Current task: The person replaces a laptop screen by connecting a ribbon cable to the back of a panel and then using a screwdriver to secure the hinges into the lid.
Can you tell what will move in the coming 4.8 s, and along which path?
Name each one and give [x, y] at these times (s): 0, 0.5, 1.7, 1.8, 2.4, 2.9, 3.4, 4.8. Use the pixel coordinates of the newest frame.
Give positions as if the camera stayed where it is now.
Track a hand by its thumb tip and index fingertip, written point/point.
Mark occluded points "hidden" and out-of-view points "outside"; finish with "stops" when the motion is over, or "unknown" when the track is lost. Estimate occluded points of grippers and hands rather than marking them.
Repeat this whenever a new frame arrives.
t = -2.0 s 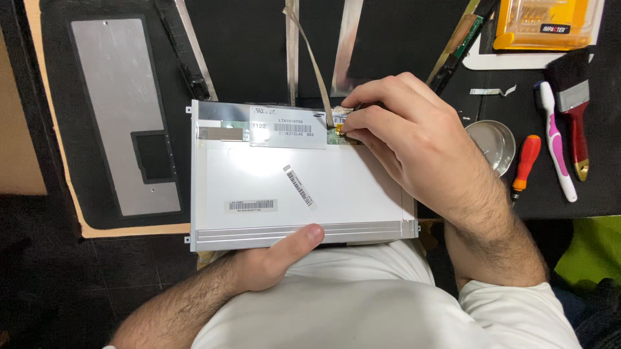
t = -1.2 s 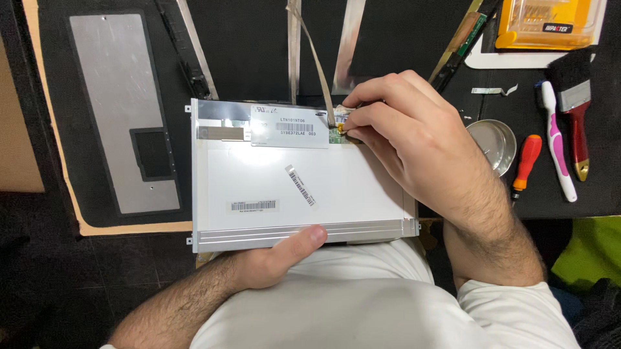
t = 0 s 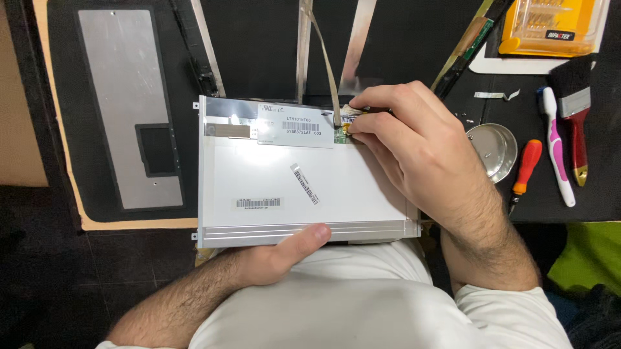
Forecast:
silver-framed LCD panel: [309, 172] [317, 192] [329, 199] [329, 199] [331, 190] [334, 191] [332, 191] [328, 194]
gray display ribbon cable: [330, 76] [305, 65] [307, 58] [306, 60] [289, 40] [297, 38] stops
left hand: [322, 229]/[333, 193] [309, 248]/[338, 223] [324, 128]/[328, 130] [347, 129]/[335, 124] [366, 109]/[361, 104] [376, 113]/[365, 105] [374, 117]/[363, 104] [373, 113]/[366, 115]
right hand: [356, 124]/[357, 126] [497, 281]/[505, 180] [360, 242]/[350, 209] [356, 243]/[344, 213] [343, 245]/[346, 185] [343, 239]/[326, 205] [342, 241]/[322, 206] [338, 248]/[335, 206]

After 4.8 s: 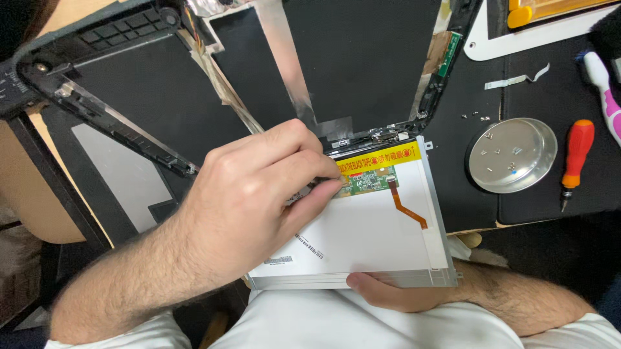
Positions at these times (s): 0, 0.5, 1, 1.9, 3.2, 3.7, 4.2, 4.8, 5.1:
gray display ribbon cable: [243, 113] [241, 109] [239, 109] [243, 111] [247, 105] [249, 106] [243, 111] [251, 113] [258, 110]
left hand: [338, 173]/[330, 178] [335, 176]/[330, 177] [335, 176]/[328, 178] [329, 181]/[325, 181] [321, 179]/[324, 185] [330, 184]/[327, 181] [332, 180]/[327, 182] [330, 173]/[316, 183] [331, 171]/[317, 184]
right hand: [357, 279]/[350, 231] [358, 280]/[350, 236] [356, 279]/[353, 208] [355, 280]/[348, 207] [359, 280]/[345, 234] [361, 282]/[355, 234] [361, 279]/[352, 235] [359, 278]/[349, 206] [358, 279]/[350, 203]

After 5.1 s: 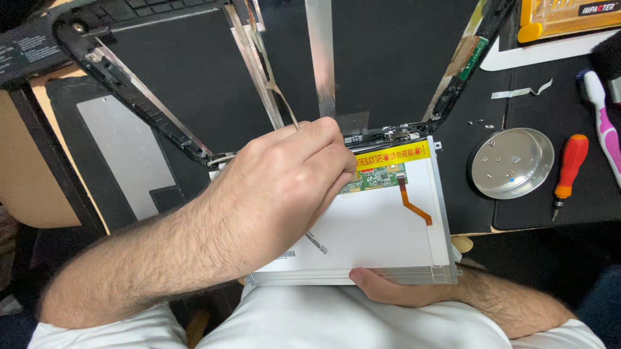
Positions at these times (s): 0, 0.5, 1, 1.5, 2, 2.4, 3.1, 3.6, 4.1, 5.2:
silver-framed LCD panel: [341, 217] [342, 215] [342, 218] [342, 216] [335, 215] [337, 214] [335, 215] [331, 216] [328, 230] [305, 67]
gray display ribbon cable: [282, 97] [274, 103] [270, 104] [275, 109] [284, 114] [286, 120] [297, 118] [289, 122] [289, 122] hidden
left hand: [350, 162]/[335, 174] [349, 162]/[341, 168] [345, 161]/[336, 171] [352, 174]/[341, 181] [346, 174]/[340, 181] [333, 175]/[344, 179] [341, 184]/[355, 174] [217, 235]/[234, 224] [171, 250]/[204, 229] [181, 121]/[136, 108]
right hand: [359, 275]/[355, 200] [360, 274]/[356, 203] [363, 275]/[360, 226] [360, 272]/[358, 230] [357, 271]/[346, 204] [359, 269]/[354, 200] [356, 273]/[352, 202] [369, 268]/[348, 243] [448, 182]/[468, 174] [428, 87]/[483, 59]

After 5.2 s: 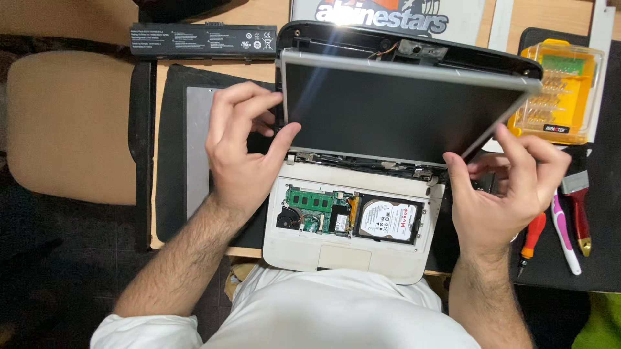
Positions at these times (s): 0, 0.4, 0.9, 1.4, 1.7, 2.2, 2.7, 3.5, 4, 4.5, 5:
silver-framed LCD panel: [388, 110] [388, 102] [382, 106] [382, 105] [387, 107] [381, 107] [374, 108] [371, 119] [356, 214] [359, 218] [358, 223]
white laptop with black lid frame: [361, 172] [361, 172] [361, 172] [361, 172] [361, 172] [361, 172] [356, 169] [356, 197] [349, 273] stops
left hand: [295, 120]/[282, 102] [292, 135]/[277, 90] [290, 151]/[283, 142] [286, 148]/[282, 130] [284, 150]/[279, 128] [282, 146]/[270, 119] [277, 143]/[279, 120] [276, 161]/[278, 137] [277, 248]/[280, 222] [281, 248]/[270, 245] [305, 256]/[318, 197]
right hand: [453, 147]/[494, 135] [451, 161]/[501, 133] [449, 165]/[464, 160] [454, 161]/[475, 146] [447, 164]/[475, 148] [445, 163]/[472, 148] [445, 171]/[483, 149] [452, 179]/[497, 142] [429, 254]/[445, 217] [423, 260]/[440, 228] [391, 265]/[402, 211]

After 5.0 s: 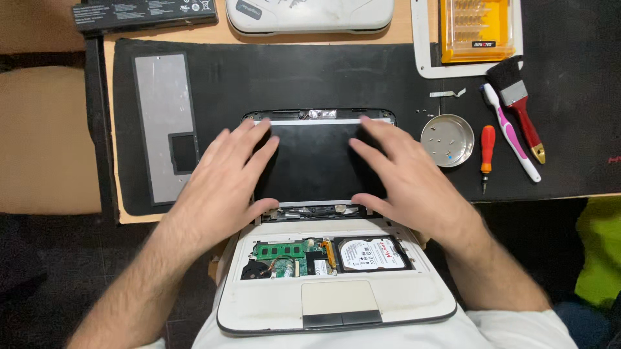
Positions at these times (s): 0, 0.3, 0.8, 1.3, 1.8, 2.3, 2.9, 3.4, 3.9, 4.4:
red-orange screwdriver: [486, 153] [486, 153] [486, 153] [486, 153] [486, 153] [486, 153] [484, 154] [491, 150] [487, 159] [459, 143]
round metal screw dish: [447, 141] [447, 141] [447, 141] [447, 141] [447, 141] [447, 141] [447, 141] [471, 132] [483, 125] [483, 125]
left hand: [272, 206]/[273, 141] [274, 206]/[277, 132] [275, 206]/[243, 101] [265, 207]/[241, 108] [333, 203]/[348, 126] [353, 197]/[364, 119] [357, 198]/[364, 116] [356, 199]/[363, 117] [357, 200]/[371, 115] [370, 201]/[379, 116]
right hand: [357, 200]/[354, 141] [359, 200]/[340, 137] [359, 201]/[331, 134] [360, 203]/[331, 135] [358, 203]/[346, 137] [481, 163]/[500, 149] [443, 167]/[489, 153] [447, 155]/[494, 153] [472, 153]/[470, 146] [445, 129]/[456, 133]

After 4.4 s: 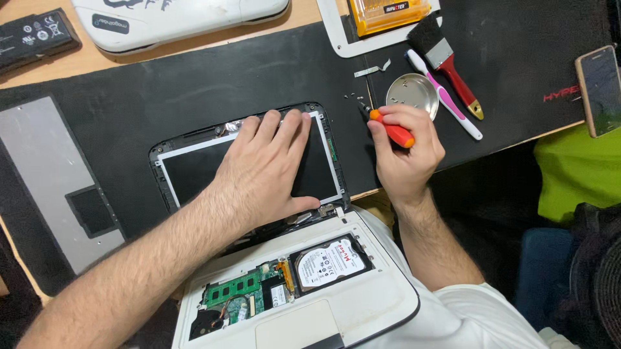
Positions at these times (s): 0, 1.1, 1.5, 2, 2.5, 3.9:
red-orange screwdriver: [390, 130] [385, 160] [379, 161] [379, 166] [395, 165] [386, 182]
tiny metal screw: [360, 98] [336, 171] [330, 170] [328, 172] [344, 182] [345, 193]
left hand: [320, 206]/[304, 115] [328, 188]/[324, 158] [327, 174]/[324, 170] [330, 175]/[321, 170] [327, 197]/[323, 183] [331, 197]/[334, 195]
right hand: [374, 117]/[385, 120] [381, 156]/[389, 150] [374, 161]/[385, 155] [367, 166]/[381, 160] [384, 167]/[395, 156] [361, 183]/[377, 182]

